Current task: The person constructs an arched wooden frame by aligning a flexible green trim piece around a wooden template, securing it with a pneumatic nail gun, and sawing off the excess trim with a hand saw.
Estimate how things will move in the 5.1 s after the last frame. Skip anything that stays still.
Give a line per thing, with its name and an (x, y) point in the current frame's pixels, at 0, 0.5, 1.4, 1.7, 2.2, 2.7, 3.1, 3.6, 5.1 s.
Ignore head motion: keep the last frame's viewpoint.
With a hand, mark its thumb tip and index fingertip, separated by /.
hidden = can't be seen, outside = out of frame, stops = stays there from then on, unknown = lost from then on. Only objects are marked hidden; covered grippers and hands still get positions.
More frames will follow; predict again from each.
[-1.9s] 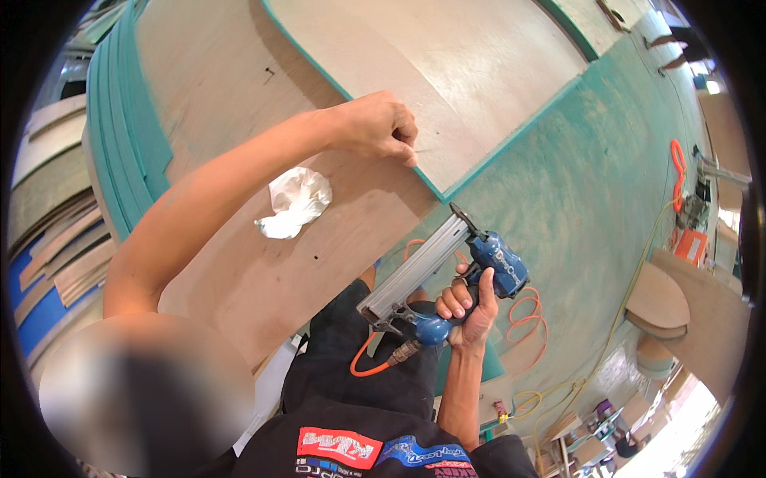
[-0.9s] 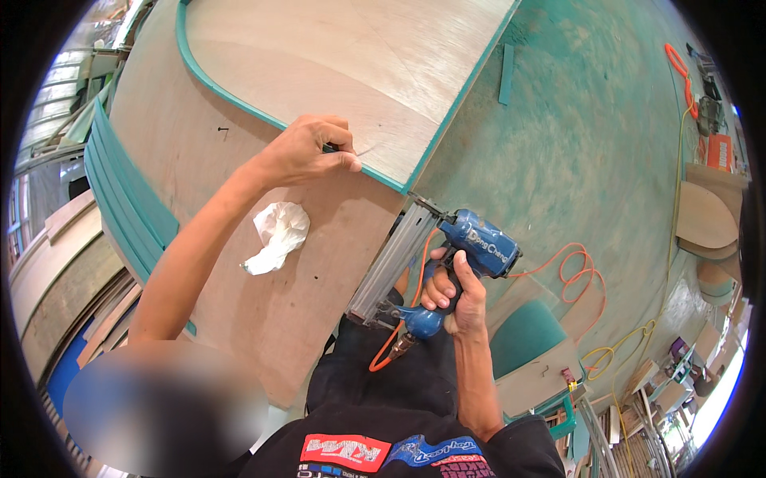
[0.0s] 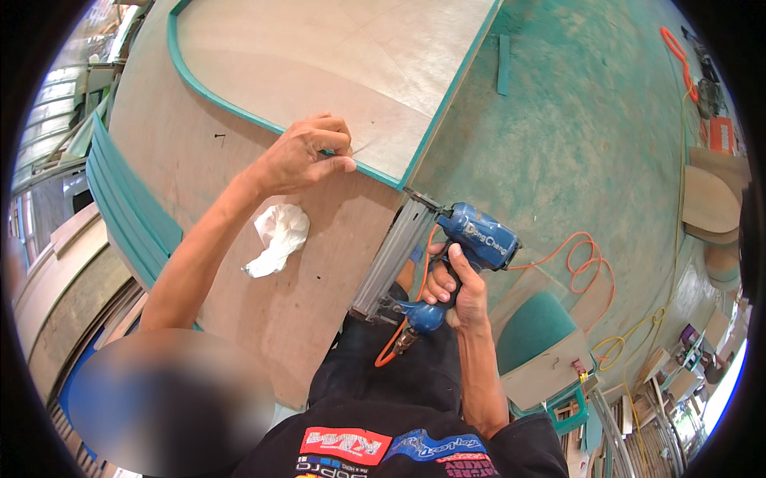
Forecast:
blue pneumatic nail gun: (444, 256) (445, 253) (446, 254) (447, 255) (473, 274) (482, 281) (490, 286) (510, 316) (665, 52)
left hand: (359, 169)/(339, 164) (363, 170)/(340, 166) (363, 167)/(338, 164) (361, 166)/(340, 161) (356, 171)/(341, 169) (361, 178)/(348, 170) (404, 200)/(395, 187) (358, 156)/(353, 149) (387, 62)/(373, 61)
right hand: (457, 246)/(433, 249) (456, 244)/(432, 248) (458, 245)/(434, 248) (462, 243)/(437, 247) (496, 266)/(471, 266) (509, 274)/(486, 273) (515, 277)/(492, 277) (534, 307)/(516, 303) (671, 49)/(662, 49)

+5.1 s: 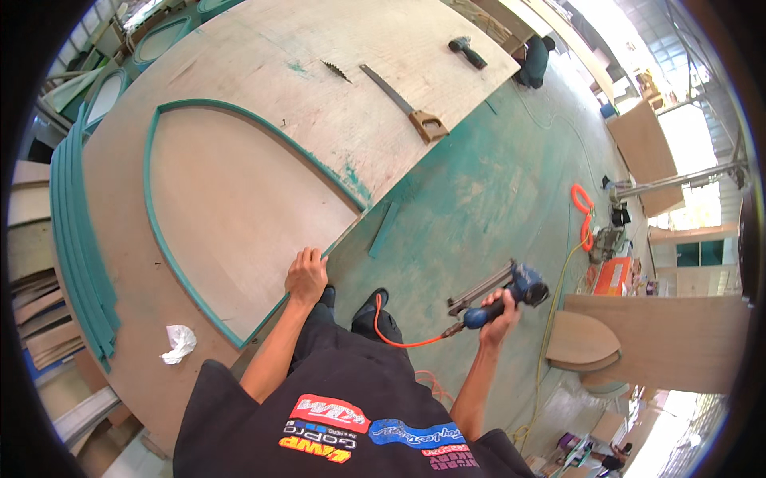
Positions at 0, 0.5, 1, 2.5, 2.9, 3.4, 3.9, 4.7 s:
blue pneumatic nail gun: (500, 295) (461, 84) (433, 79) hidden (447, 83) stops
short green trim strip: (383, 229) (383, 229) (383, 229) (378, 239) (393, 258) (429, 290) (362, 361) (231, 415)
left hand: (325, 261)/(318, 258) (325, 249)/(317, 253) (325, 253)/(322, 253) (327, 248)/(311, 262) (333, 240)/(320, 254) (383, 303)/(372, 298) (353, 399)/(342, 384) (232, 468)/(232, 447)
right hand: (508, 291)/(503, 289) (456, 95)/(458, 72) (428, 90)/(427, 68) (369, 248)/(384, 246) (392, 259)/(392, 264) (464, 302)/(459, 287) (410, 356)/(381, 344) (172, 344)/(175, 333)

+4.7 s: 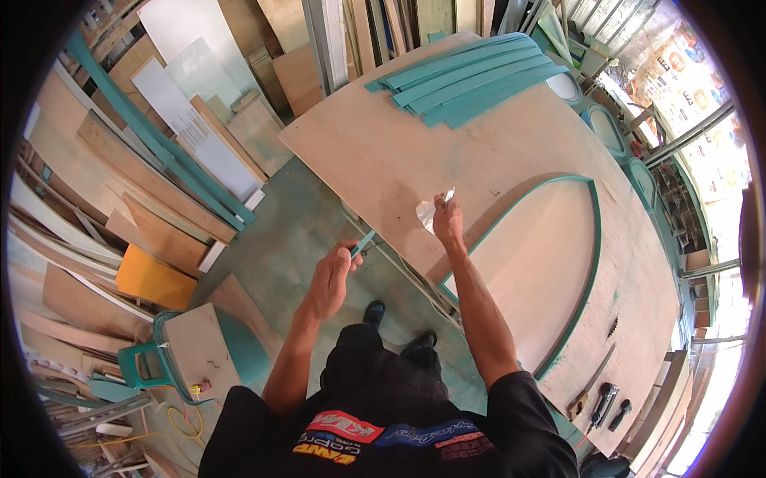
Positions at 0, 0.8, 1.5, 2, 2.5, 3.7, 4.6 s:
short green trim strip: (361, 245) (461, 281) (488, 310) (495, 351) (487, 316) (503, 332) (501, 322)
white plastic glue bag: (431, 212) (512, 350) (515, 357) (535, 380) (539, 385) (560, 348) (556, 357)
left hand: (346, 252)/(356, 252) (479, 312)/(475, 263) (510, 324)/(502, 307) (513, 327)/(509, 347) (519, 295)/(515, 315) (531, 314)/(529, 328) (534, 296)/(531, 319)
right hand: (435, 195)/(438, 197) (523, 318)/(502, 316) (518, 336)/(516, 334) (553, 358)/(552, 353) (555, 376)/(548, 370) (580, 328)/(566, 334) (582, 335)/(564, 333)

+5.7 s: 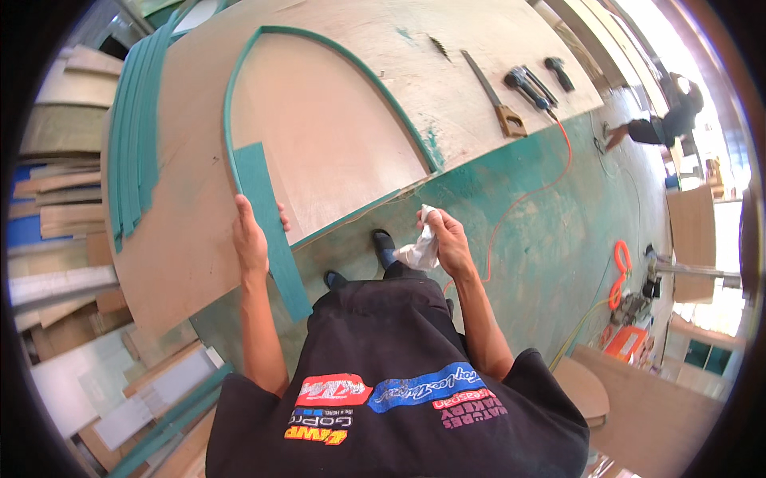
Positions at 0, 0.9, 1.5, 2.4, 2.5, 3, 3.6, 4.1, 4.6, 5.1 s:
short green trim strip: (270, 227) (321, 213) (321, 218) (316, 217) (318, 216) (318, 217) (318, 218) (327, 233) (384, 228) (447, 209)
white plastic glue bag: (421, 243) (414, 205) (412, 208) (409, 201) (407, 204) (391, 213) (402, 226) (481, 92) (473, 104) (473, 104)
left hand: (243, 197)/(275, 205) (320, 231)/(309, 225) (322, 235)/(314, 232) (320, 234)/(312, 232) (322, 233)/(314, 232) (323, 233)/(312, 231) (322, 235)/(314, 233) (337, 214)/(329, 226) (359, 228)/(372, 219) (322, 217)/(319, 230)
right hand: (432, 210)/(418, 214) (425, 187)/(417, 185) (424, 190)/(414, 188) (425, 185)/(414, 182) (421, 187)/(411, 184) (400, 196)/(391, 194) (407, 205)/(398, 209) (475, 92)/(479, 83) (448, 221)/(434, 187) (483, 229)/(478, 219)

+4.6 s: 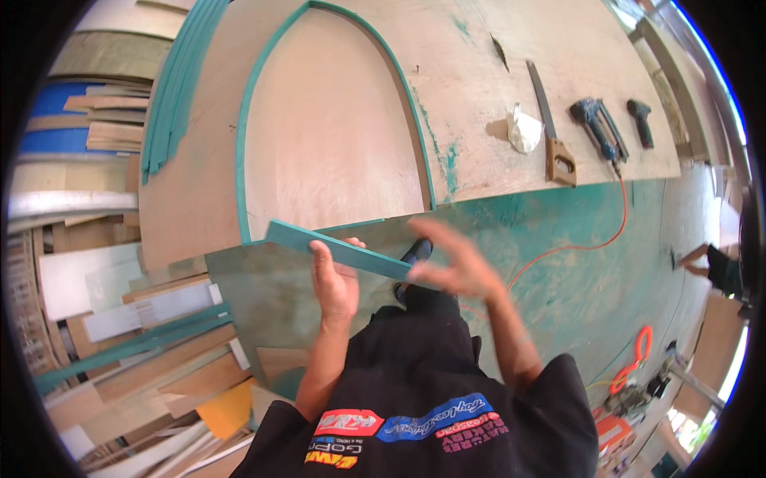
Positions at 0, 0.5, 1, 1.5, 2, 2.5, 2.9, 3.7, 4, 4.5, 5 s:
short green trim strip: (341, 252) (439, 250) (465, 253) (471, 225) (461, 203) (462, 202) (455, 203) (458, 199) (465, 198) stops
left hand: (309, 246)/(335, 238) (314, 212)/(312, 222) (319, 210)/(316, 213) (322, 210)/(332, 212) (325, 215)/(333, 226) (414, 219)/(402, 212) (416, 221)/(401, 212) (409, 198)/(404, 200) (404, 202)/(405, 202) (413, 213)/(397, 192) (403, 209)/(401, 205)
right hand: (415, 270)/(417, 224) (472, 287)/(471, 273) (498, 272)/(494, 260) (501, 227)/(490, 220) (490, 204)/(480, 197) (488, 201)/(478, 195) (488, 200)/(479, 192) (487, 196)/(477, 188) (479, 202)/(474, 184) (448, 203)/(453, 194) (541, 167)/(554, 151)

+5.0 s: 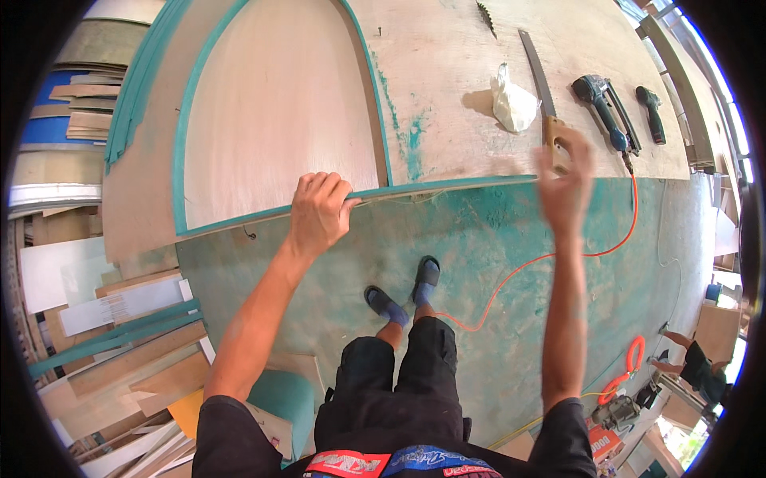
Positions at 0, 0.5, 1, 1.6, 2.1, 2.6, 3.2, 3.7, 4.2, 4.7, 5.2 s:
blue pneumatic nail gun: (606, 111) (605, 116) (615, 119) (457, 288) (364, 243) (370, 240) (369, 239) (362, 238) (343, 240) (342, 240) (333, 238)
short green trim strip: (437, 185) (438, 198) (438, 203) (436, 186) (436, 174) (433, 173) (439, 170) (439, 167) stops
left hand: (352, 200)/(346, 195) (346, 210)/(343, 202) (343, 213)/(346, 202) (355, 200)/(351, 193) (354, 193)/(350, 184) (354, 188)/(349, 180) (353, 184)/(347, 178) (357, 182)/(354, 174) (320, 198)/(334, 176) (329, 187)/(321, 179) (331, 185)/(323, 179)
right hand: (539, 149)/(556, 129) (596, 126)/(616, 113) (609, 120)/(621, 108) (474, 290)/(462, 278) (369, 245)/(361, 241) (373, 241)/(362, 241) (374, 242)/(361, 244) (370, 240)/(354, 244) (350, 243)/(336, 246) (349, 243)/(339, 242) (336, 242)/(325, 243)

